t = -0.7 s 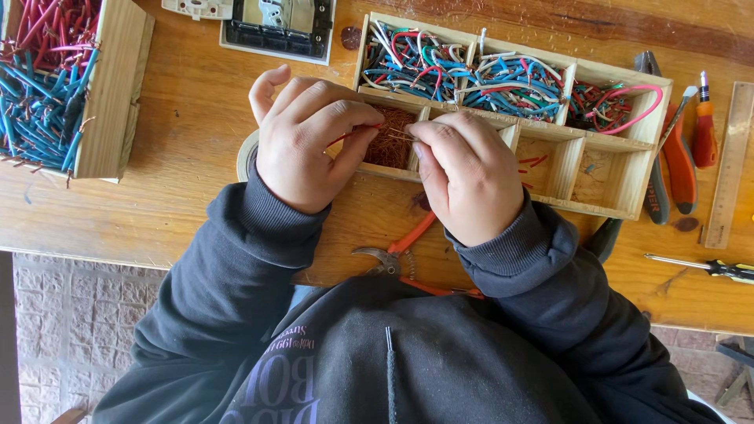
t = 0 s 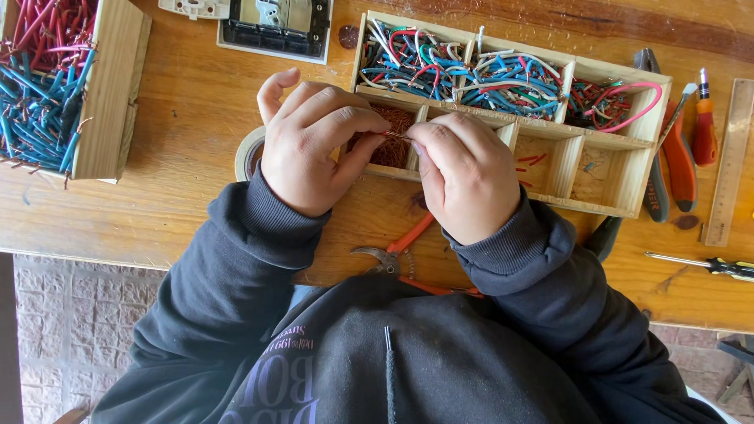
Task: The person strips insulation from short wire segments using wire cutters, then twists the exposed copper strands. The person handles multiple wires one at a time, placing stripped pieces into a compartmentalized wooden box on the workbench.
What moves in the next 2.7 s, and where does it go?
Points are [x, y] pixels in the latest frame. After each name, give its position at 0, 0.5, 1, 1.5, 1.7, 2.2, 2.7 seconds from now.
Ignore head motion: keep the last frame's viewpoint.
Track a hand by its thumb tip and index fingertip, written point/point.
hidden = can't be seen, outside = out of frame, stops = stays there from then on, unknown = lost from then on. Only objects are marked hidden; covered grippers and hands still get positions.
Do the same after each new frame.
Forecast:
left hand: [383, 124]/[384, 128] [374, 118]/[379, 124] [352, 101]/[360, 107] [371, 123]/[375, 131] [373, 119]/[380, 131] [368, 119]/[384, 134] [380, 122]/[384, 133]

